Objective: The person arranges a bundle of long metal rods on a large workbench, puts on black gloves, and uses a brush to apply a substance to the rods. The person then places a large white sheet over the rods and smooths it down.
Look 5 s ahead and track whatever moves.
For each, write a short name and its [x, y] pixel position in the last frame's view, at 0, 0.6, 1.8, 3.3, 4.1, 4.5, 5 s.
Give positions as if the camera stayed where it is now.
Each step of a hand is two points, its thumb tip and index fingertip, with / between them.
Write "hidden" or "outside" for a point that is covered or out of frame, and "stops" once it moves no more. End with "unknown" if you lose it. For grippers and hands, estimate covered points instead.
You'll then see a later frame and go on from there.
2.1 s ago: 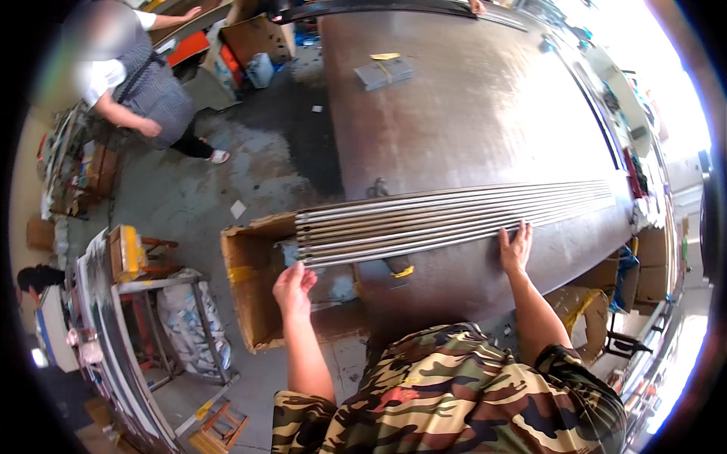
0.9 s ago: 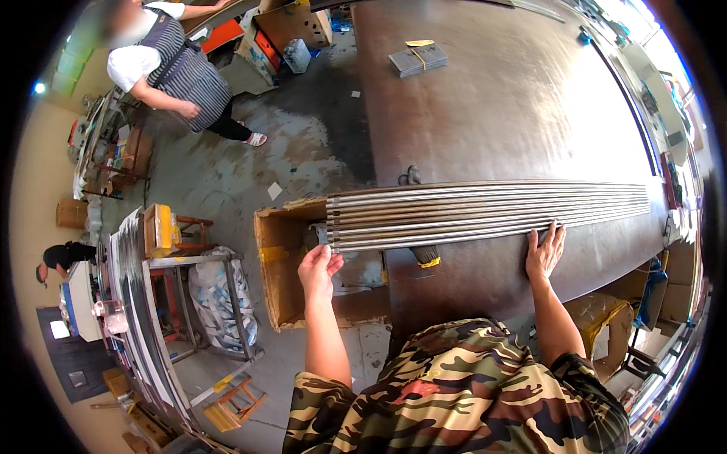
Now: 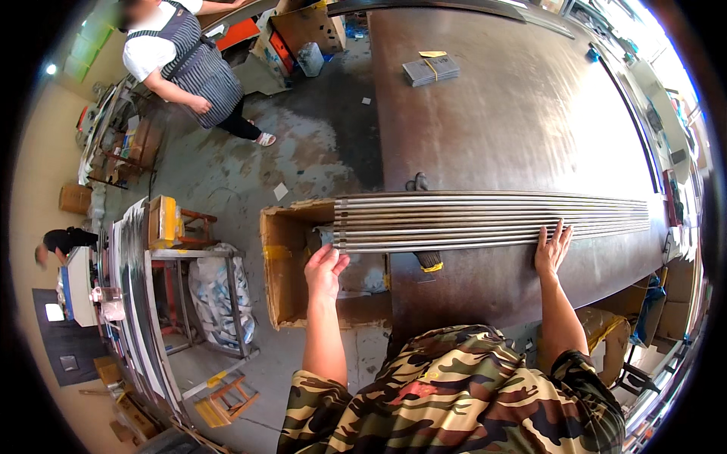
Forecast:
left hand: [335, 252]/[331, 244] [329, 241]/[329, 239] [333, 242]/[335, 238] [333, 238]/[333, 229] [332, 231]/[333, 225] stops

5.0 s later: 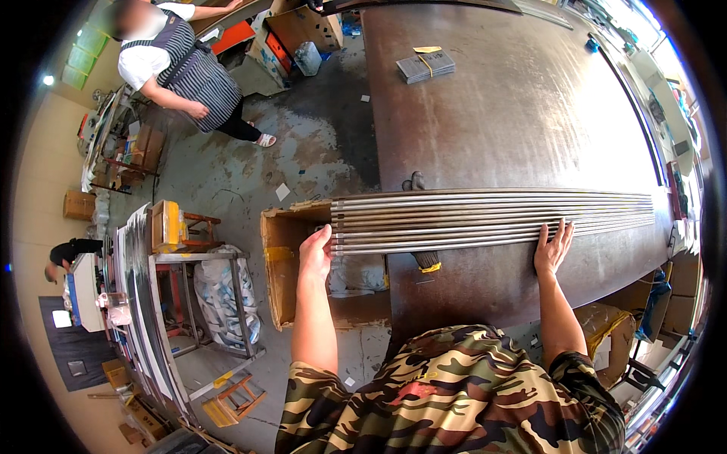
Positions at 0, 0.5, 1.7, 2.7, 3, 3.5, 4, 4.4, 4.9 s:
left hand: [330, 231]/[332, 227] [330, 226]/[331, 223] [333, 227]/[331, 224] [334, 219]/[334, 215] [334, 221]/[333, 214] [332, 211]/[334, 209] stops

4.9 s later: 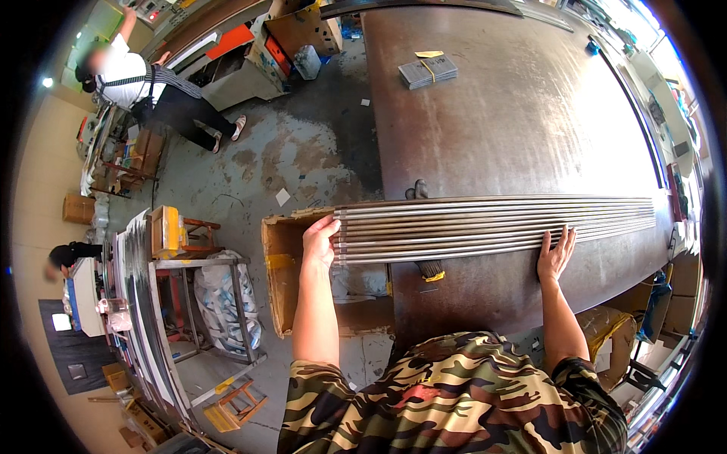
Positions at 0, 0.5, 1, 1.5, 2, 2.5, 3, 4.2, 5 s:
left hand: [336, 222]/[338, 213] [338, 214]/[337, 211] [338, 214]/[339, 211] [339, 215]/[339, 207] [339, 213]/[341, 207] [340, 209]/[339, 205] stops

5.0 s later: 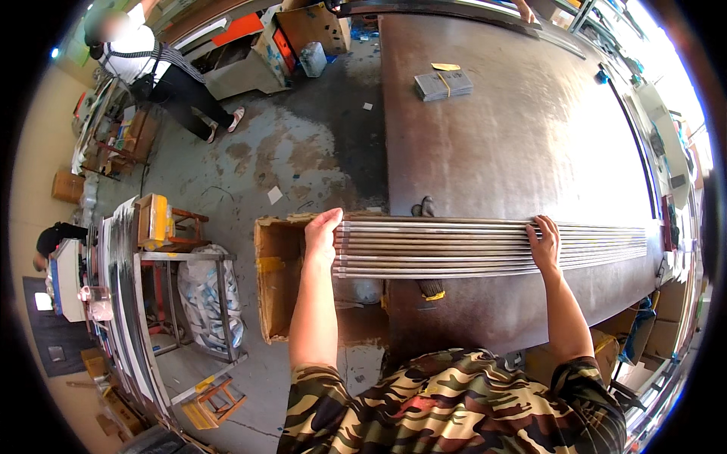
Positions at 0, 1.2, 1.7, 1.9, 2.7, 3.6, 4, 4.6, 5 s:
bundle of long metal rods: [504, 246] [504, 250] [491, 247] [479, 233] [532, 218] [536, 231] [534, 238] [512, 240] [503, 240]
left hand: [339, 213]/[340, 210] [338, 214]/[337, 209] [332, 213]/[332, 208] [321, 213]/[322, 206] [359, 185]/[352, 187] [326, 194]/[317, 193] [313, 200]/[305, 200] [310, 209]/[307, 207] [325, 252]/[323, 246]
right hand: [530, 227]/[537, 218] [519, 262]/[536, 220] [522, 277]/[532, 222] [512, 266]/[518, 212] [582, 260]/[579, 259] [576, 266]/[592, 228] [572, 266]/[576, 221] [570, 260]/[574, 218] [562, 280]/[579, 257]

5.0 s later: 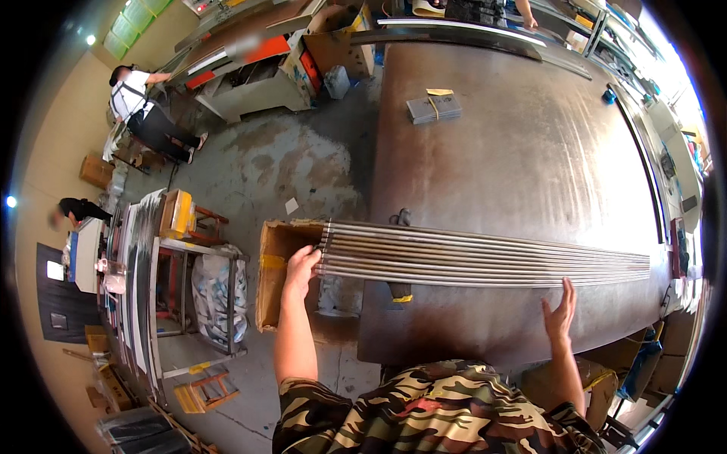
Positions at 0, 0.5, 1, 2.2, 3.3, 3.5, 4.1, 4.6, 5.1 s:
bundle of long metal rods: [494, 261] [495, 258] [499, 257] [502, 259] [547, 238] [547, 238] [561, 247] [561, 262] [567, 267]
left hand: [316, 251]/[317, 247] [325, 261]/[331, 257] [328, 244]/[332, 247] [332, 214]/[336, 220] [470, 293]/[477, 275] [509, 310]/[521, 293] [595, 271]/[601, 255] [615, 269]/[617, 250] [613, 270]/[614, 251]
right hand: [547, 303]/[565, 279] [499, 316]/[517, 300] [501, 315]/[517, 300] [496, 317]/[513, 302] [497, 329]/[501, 321] [531, 366]/[532, 361] [636, 334]/[636, 329] [641, 273]/[640, 267] [637, 273]/[634, 265]

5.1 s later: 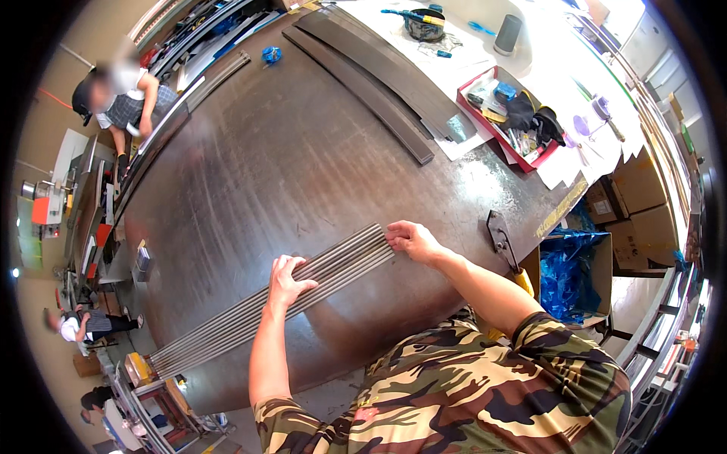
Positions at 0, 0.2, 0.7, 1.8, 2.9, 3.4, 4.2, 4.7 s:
black glove with yellow cuff: [519, 111] [519, 111] [519, 111] [519, 111] [519, 111] [519, 111] [528, 112] [443, 219]
left hand: [313, 285]/[303, 263] [315, 285]/[304, 263] [324, 261]/[317, 255] [330, 269]/[320, 254] [287, 262]/[308, 240] [377, 254]/[368, 254] [398, 288]/[388, 282] [424, 222]/[406, 207]
right hand: [396, 240]/[388, 230] [398, 240]/[389, 230] [387, 220]/[382, 210] [388, 223]/[383, 215] [562, 133]/[542, 125] [552, 117]/[551, 114] [534, 109]/[532, 107] [448, 182]/[431, 179]

